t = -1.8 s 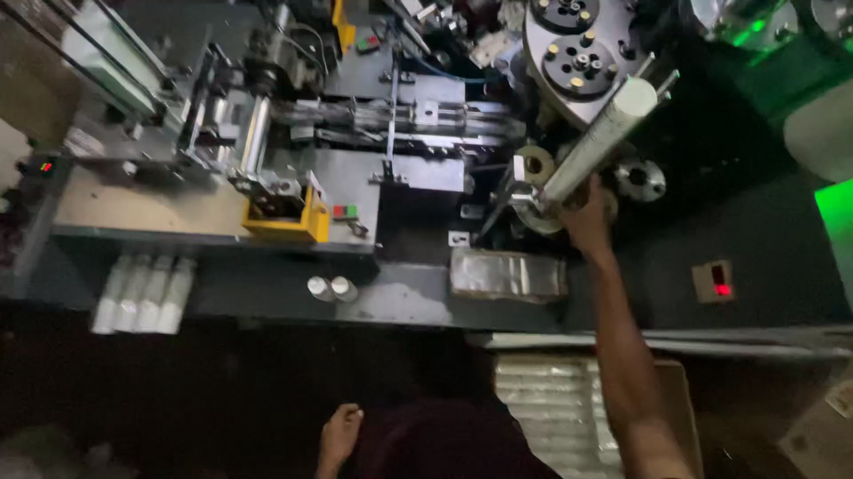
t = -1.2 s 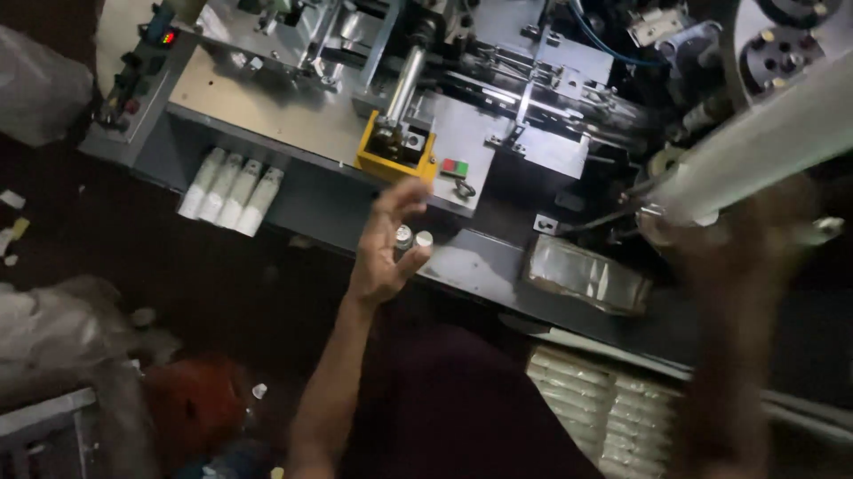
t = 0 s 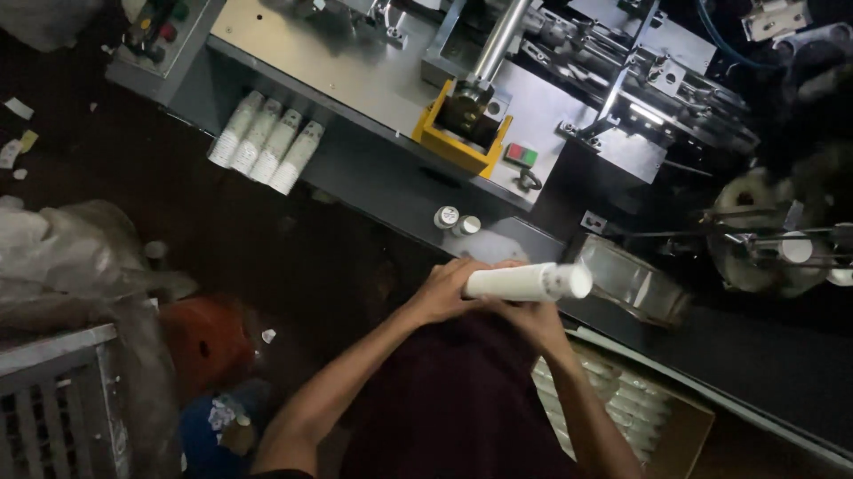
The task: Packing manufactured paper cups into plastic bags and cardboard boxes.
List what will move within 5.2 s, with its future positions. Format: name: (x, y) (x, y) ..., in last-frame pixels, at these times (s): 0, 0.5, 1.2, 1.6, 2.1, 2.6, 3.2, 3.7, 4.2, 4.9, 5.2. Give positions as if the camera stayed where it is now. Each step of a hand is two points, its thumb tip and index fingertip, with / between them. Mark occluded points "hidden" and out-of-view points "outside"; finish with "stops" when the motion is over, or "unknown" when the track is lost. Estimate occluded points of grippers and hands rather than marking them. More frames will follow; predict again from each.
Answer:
long stack of white paper cups: (525, 282) (484, 213) (482, 223) (511, 240) (490, 236) (513, 245) stops
short stack of printed paper cups: hidden (448, 271) (457, 262) (449, 270) (470, 273) (464, 265) (464, 280) (482, 288) (490, 273) (476, 282) (477, 289)
left hand: (488, 301)/(486, 272) (452, 291)/(446, 269) (461, 284)/(464, 255) (451, 290)/(445, 271) (470, 293)/(465, 275) (470, 284)/(465, 265) (465, 297)/(471, 271) (478, 305)/(486, 285) (489, 293)/(486, 270) (470, 296)/(476, 268) (470, 306)/(480, 284)
right hand: (492, 295)/(503, 268) (462, 234)/(472, 216) (461, 235)/(470, 219) (482, 243)/(496, 229) (477, 246)/(497, 219) (493, 254)/(510, 237) (499, 262)/(512, 247) (494, 261)/(511, 234) (501, 275)/(508, 265) (503, 264)/(523, 238) (495, 263)/(515, 233)

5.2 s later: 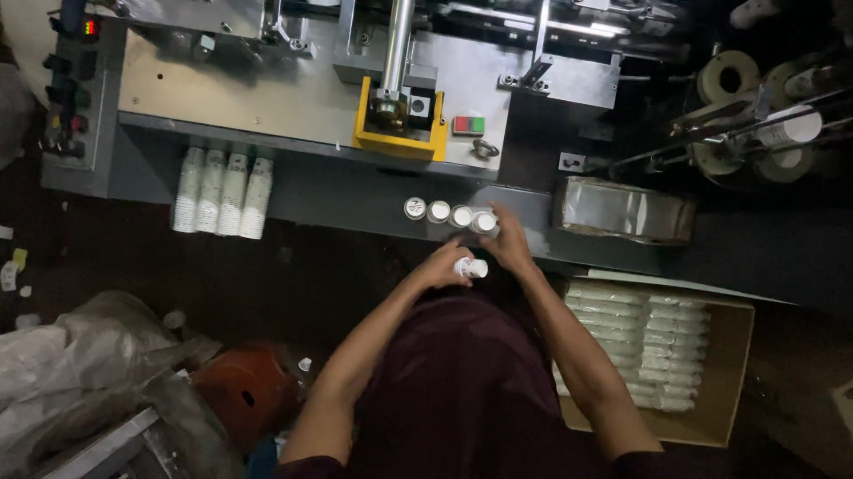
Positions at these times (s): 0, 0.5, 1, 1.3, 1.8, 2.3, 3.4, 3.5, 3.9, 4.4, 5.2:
short stack of printed paper cups: (471, 267) (473, 268) (444, 265) (442, 262) (497, 254) (513, 251) (523, 257) (525, 256) (532, 253) stops
left hand: (469, 286)/(472, 261) (471, 286)/(473, 266) (456, 280)/(447, 259) (452, 278)/(441, 255) (490, 275)/(486, 242) (508, 271)/(503, 237) (515, 279)/(516, 241) (516, 279)/(514, 240) (517, 277)/(515, 236) (514, 276)/(512, 238) (510, 277)/(507, 241)
right hand: (478, 238)/(488, 202) (502, 234)/(515, 211) (498, 236)/(511, 209) (482, 237)/(493, 213) (508, 257)/(502, 246) (522, 261)/(519, 245) (520, 273)/(525, 244) (524, 269)/(530, 241) (530, 265)/(540, 235) (534, 266)/(546, 234) (540, 258)/(556, 228)

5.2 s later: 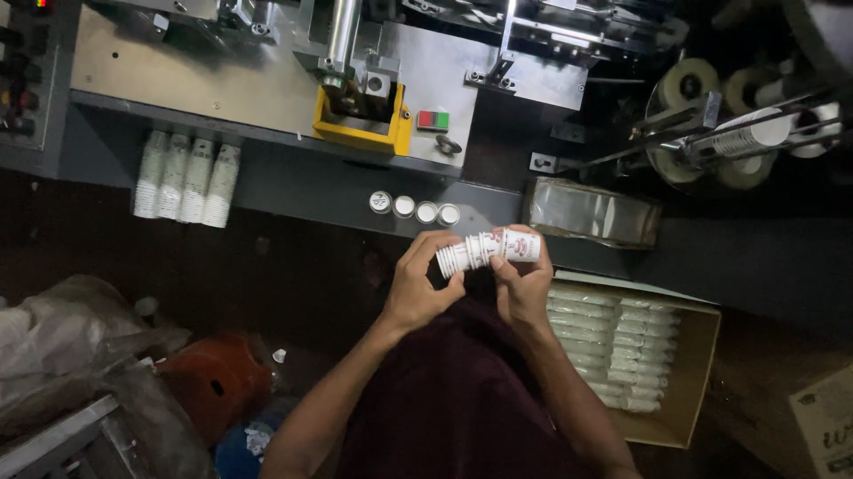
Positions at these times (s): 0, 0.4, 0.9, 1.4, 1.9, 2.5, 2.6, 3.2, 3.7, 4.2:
short stack of printed paper cups: (488, 249) (492, 246) (494, 247) (498, 242) (497, 243) (508, 248) (508, 248) (468, 224) stops
small stack of a few paper cups: hidden hidden hidden hidden hidden hidden hidden (401, 280) (355, 189) (349, 187)
left hand: (461, 277)/(459, 240) (465, 273)/(461, 235) (463, 275)/(459, 233) (461, 273)/(454, 232) (459, 271)/(449, 235) (475, 273)/(464, 242) (469, 273)/(458, 243) (404, 291)/(399, 265) (355, 197)/(344, 185) (222, 207)/(223, 211)
right hand: (494, 258)/(512, 229) (496, 258)/(517, 227) (499, 256)/(521, 227) (506, 248)/(524, 223) (502, 251)/(522, 225) (512, 255)/(531, 230) (514, 254)/(532, 230) (467, 243)/(477, 207) (484, 259)/(498, 240) (489, 301)/(499, 294)

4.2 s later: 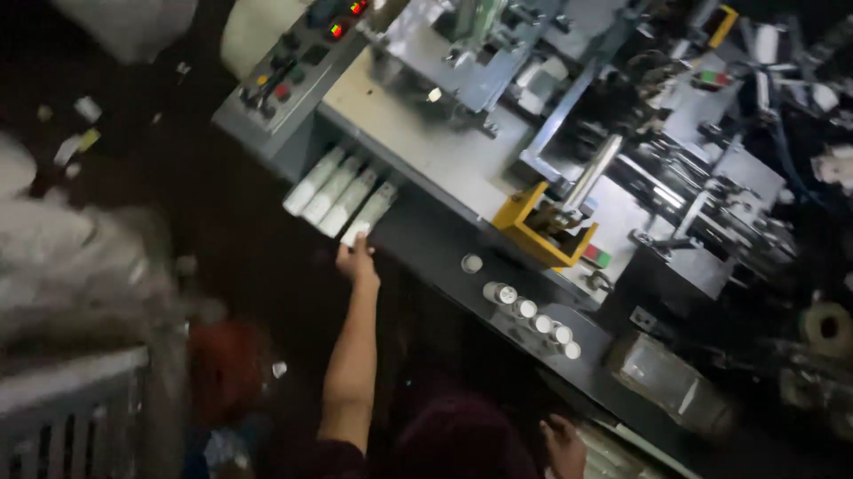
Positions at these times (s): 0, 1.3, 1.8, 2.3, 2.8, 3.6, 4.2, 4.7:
plastic sleeve of paper cups: (369, 214) outside (651, 456) (638, 437) (597, 370) (621, 400) (601, 467) (606, 477)
left hand: (360, 231)/(356, 233) (608, 430)/(614, 418) (597, 432)/(599, 408) (576, 395)/(577, 389) (549, 395)/(550, 387) (573, 385)/(570, 374) (598, 408)/(605, 435) (597, 440)/(587, 434)
right hand: (545, 420)/(554, 417) outside outside/(717, 476) (586, 423)/(599, 405) (572, 366)/(584, 357) (591, 390)/(598, 377) (602, 417)/(613, 412) (579, 445)/(594, 422)

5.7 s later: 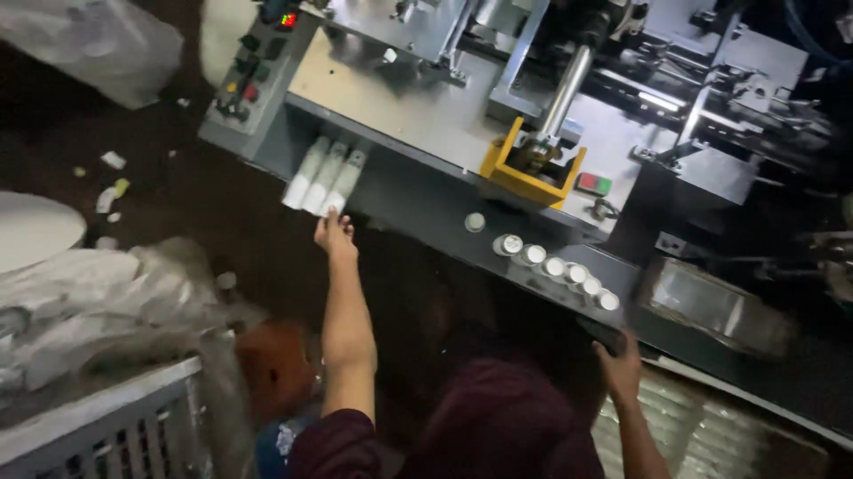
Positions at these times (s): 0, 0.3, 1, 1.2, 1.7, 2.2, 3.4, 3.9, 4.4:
plastic sleeve of paper cups: (343, 185) (366, 200) (666, 415) (673, 417) (694, 371) (705, 381) (647, 330) (636, 374) (659, 438)
left hand: (333, 207)/(332, 209) (346, 227)/(342, 224) (644, 366)/(649, 338) (614, 337)/(620, 338) (595, 323)/(609, 333) (617, 325)/(629, 332) (599, 351)/(603, 343) (605, 336)/(604, 339) (638, 360)/(648, 385)
right hand: (594, 341)/(620, 327) (574, 351)/(575, 343) (594, 430)/(595, 396) (615, 460)/(621, 420) (712, 401)/(709, 389) (652, 394)/(669, 349) (610, 320)/(631, 306) (620, 357)/(622, 337) (618, 349)/(620, 341)

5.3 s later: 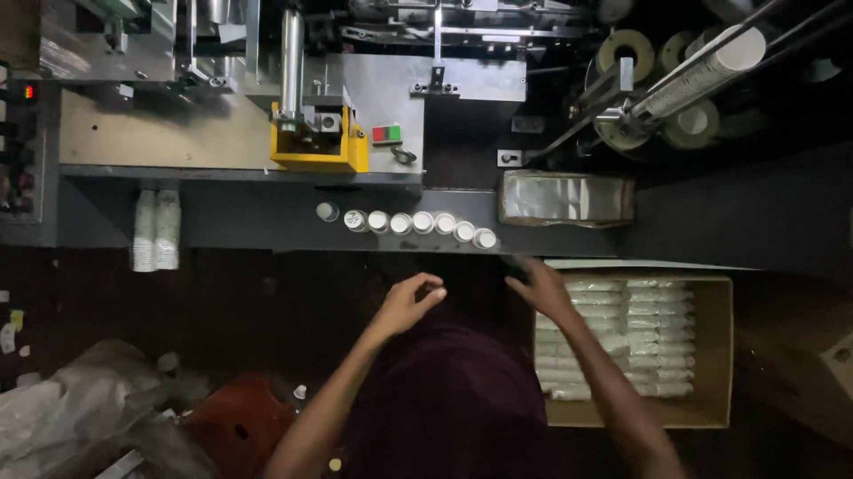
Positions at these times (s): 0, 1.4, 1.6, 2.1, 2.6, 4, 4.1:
plastic sleeve of paper cups: (167, 230) (167, 230) (168, 227) (260, 266) (496, 329) (472, 224) (473, 224)
stack of white paper cups: (465, 232) (467, 200) stops
left hand: (445, 294)/(442, 281) (199, 271)/(202, 279) (169, 258)/(170, 260) (229, 277)/(231, 267) (445, 303)/(444, 264) (446, 278)/(443, 271) (454, 282)/(451, 272)
right hand: (508, 285)/(518, 261) (470, 212)/(483, 190) (483, 244)/(500, 228) (414, 279)/(418, 267) (494, 306)/(493, 291) (459, 240)/(468, 223) (461, 238)/(467, 222)

